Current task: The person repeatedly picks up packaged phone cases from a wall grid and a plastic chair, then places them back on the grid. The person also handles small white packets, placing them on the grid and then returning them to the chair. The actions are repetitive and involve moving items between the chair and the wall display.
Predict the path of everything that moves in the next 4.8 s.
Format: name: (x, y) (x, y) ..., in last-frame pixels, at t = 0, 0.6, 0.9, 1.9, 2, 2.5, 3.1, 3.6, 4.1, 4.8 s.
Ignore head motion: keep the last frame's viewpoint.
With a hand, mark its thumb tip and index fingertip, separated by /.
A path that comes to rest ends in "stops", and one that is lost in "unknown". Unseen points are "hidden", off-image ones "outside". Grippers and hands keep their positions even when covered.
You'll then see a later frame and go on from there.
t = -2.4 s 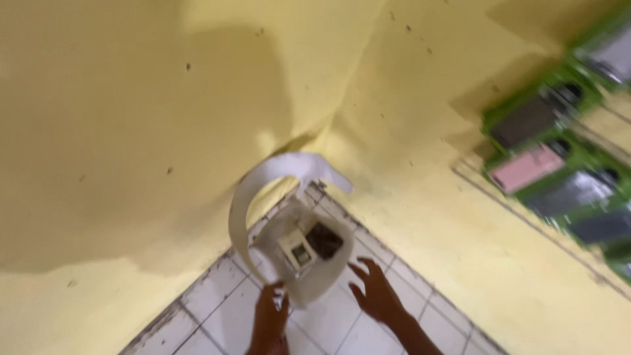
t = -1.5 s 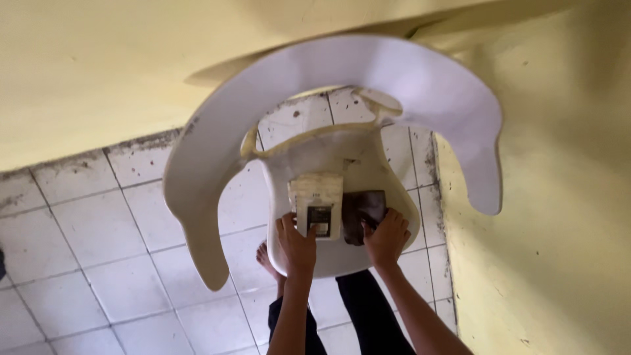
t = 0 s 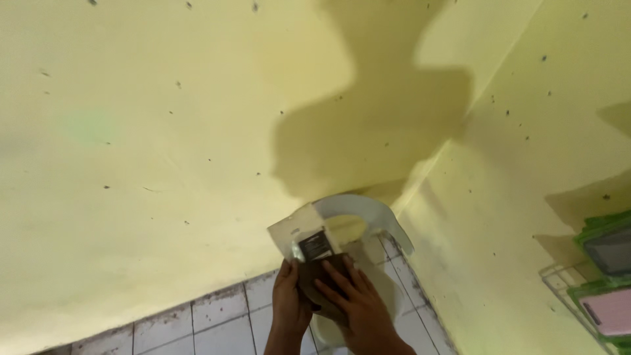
dark brown cloth: (323, 282) (349, 251) (330, 261) (376, 278) (386, 277) (347, 280) (386, 277) stops
white packet with black battery: (307, 242) (334, 276) (306, 287) (306, 277) (303, 291) (324, 323) outside outside outside hidden
left hand: (293, 263)/(299, 247) (321, 285)/(349, 266) (301, 287)/(337, 262) (287, 274)/(298, 270) (287, 283)/(296, 280) (304, 313)/(313, 314) outside outside unknown
right hand: (331, 312)/(317, 280) (340, 284)/(346, 240) (321, 306)/(310, 262) (380, 273)/(383, 286) (384, 275)/(387, 276) (354, 285)/(357, 270) outside outside outside unknown

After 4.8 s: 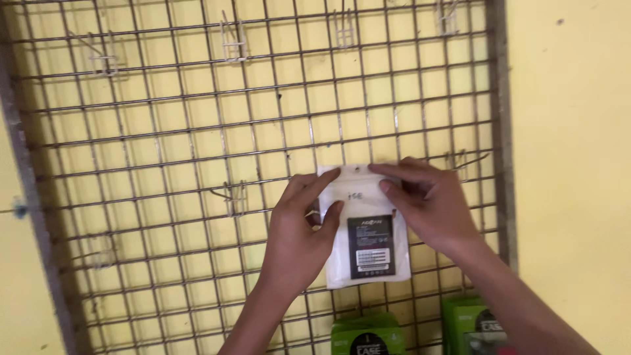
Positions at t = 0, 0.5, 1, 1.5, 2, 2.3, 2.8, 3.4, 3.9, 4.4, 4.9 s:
white packet with black battery: (363, 225) (364, 222) (341, 213) hidden hidden hidden hidden hidden hidden hidden hidden
left hand: (341, 206)/(341, 170) (343, 202)/(340, 172) (339, 247)/(320, 210) outside outside outside outside outside outside outside outside
right hand: (382, 185)/(369, 167) (383, 188)/(372, 172) (392, 232)/(381, 192) outside outside outside outside outside outside outside outside

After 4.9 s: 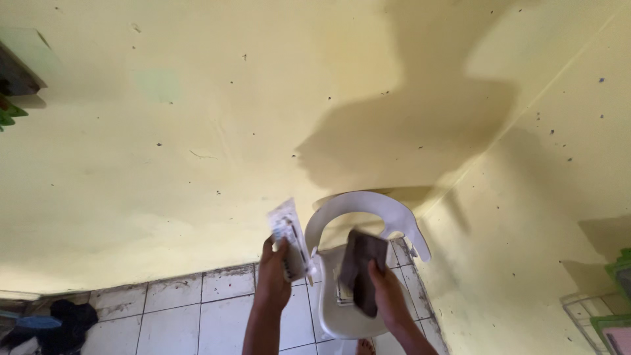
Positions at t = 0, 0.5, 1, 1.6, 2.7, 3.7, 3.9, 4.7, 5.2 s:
dark brown cloth: (362, 268) (347, 217) (310, 257) (406, 223) (361, 268) hidden hidden hidden hidden
white packet with blue ORIGINAL lettering: (290, 240) (325, 253) (308, 223) (358, 254) (322, 280) outside outside outside hidden
left hand: (283, 242)/(284, 232) (307, 246)/(339, 228) (284, 220)/(316, 200) (361, 255)/(332, 230) (317, 276)/(312, 271) outside outside unknown
right hand: (366, 260)/(355, 266) (328, 234)/(328, 196) (299, 282)/(289, 245) (415, 207)/(404, 205) (352, 266)/(350, 263) outside (7, 353)/(11, 350) unknown

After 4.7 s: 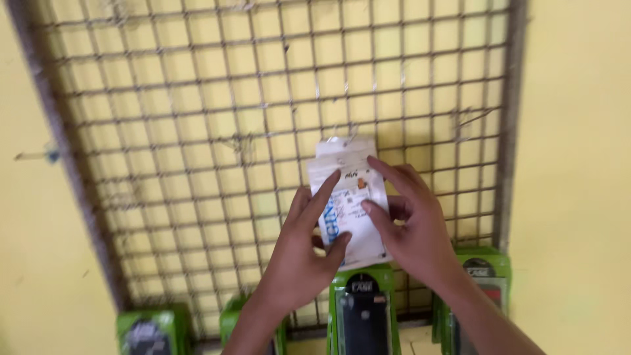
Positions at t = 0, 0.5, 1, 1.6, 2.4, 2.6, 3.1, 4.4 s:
white packet with blue ORIGINAL lettering: (349, 210) (398, 148) (379, 171) hidden hidden hidden hidden hidden
left hand: (347, 239)/(336, 173) (390, 170)/(384, 106) (383, 241)/(373, 202) outside outside outside outside outside
right hand: (366, 207)/(367, 160) (414, 142)/(422, 102) (427, 230)/(431, 197) outside outside outside outside outside

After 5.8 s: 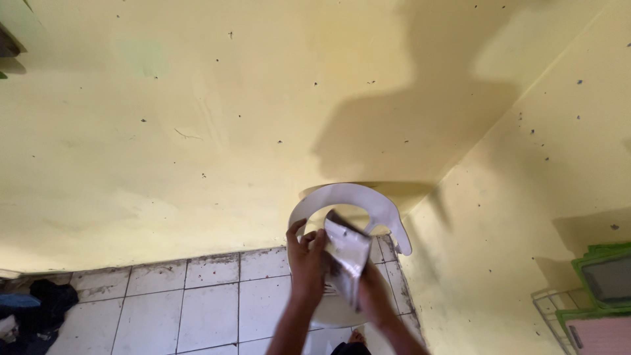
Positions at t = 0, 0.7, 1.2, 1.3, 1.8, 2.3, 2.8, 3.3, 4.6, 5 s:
dark brown cloth: (353, 258) (362, 234) (344, 240) (366, 225) (327, 239) (358, 265) (350, 254) stops
white packet with gray and yellow battery: (344, 253) (350, 248) (333, 283) (341, 265) (333, 224) (328, 266) (326, 272) (256, 324) outside hidden
left hand: (319, 233)/(310, 221) (340, 259)/(349, 227) (333, 263)/(343, 252) (327, 262)/(338, 260) (299, 229)/(324, 221) (316, 261)/(306, 264) (325, 269)/(316, 263) (253, 325)/(241, 306) outside unknown
right hand: (356, 257)/(345, 250) (361, 244)/(353, 239) (342, 246)/(335, 222) (372, 212)/(364, 211) (335, 252)/(334, 222) (360, 242)/(355, 250) (355, 258)/(363, 251) (265, 311)/(266, 310) outside unknown

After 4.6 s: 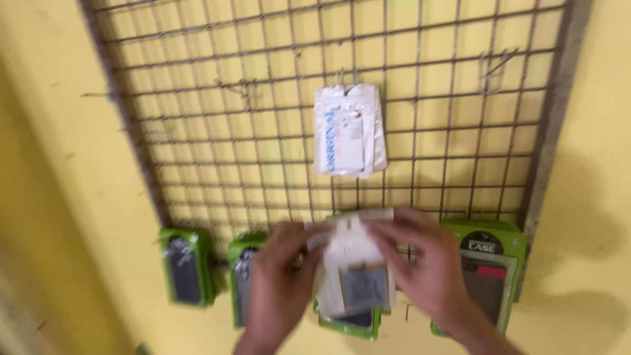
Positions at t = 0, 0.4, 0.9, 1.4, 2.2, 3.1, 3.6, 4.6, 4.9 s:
white packet with gray and yellow battery: (355, 264) (418, 136) (446, 131) (419, 130) hidden hidden hidden hidden hidden
left hand: (318, 254)/(323, 232) (393, 97)/(398, 61) (422, 89)/(427, 57) (398, 141)/(393, 90) outside outside outside outside outside
right hand: (376, 238)/(367, 222) (454, 87)/(444, 65) (487, 78)/(479, 61) (468, 132)/(469, 94) outside outside outside outside outside

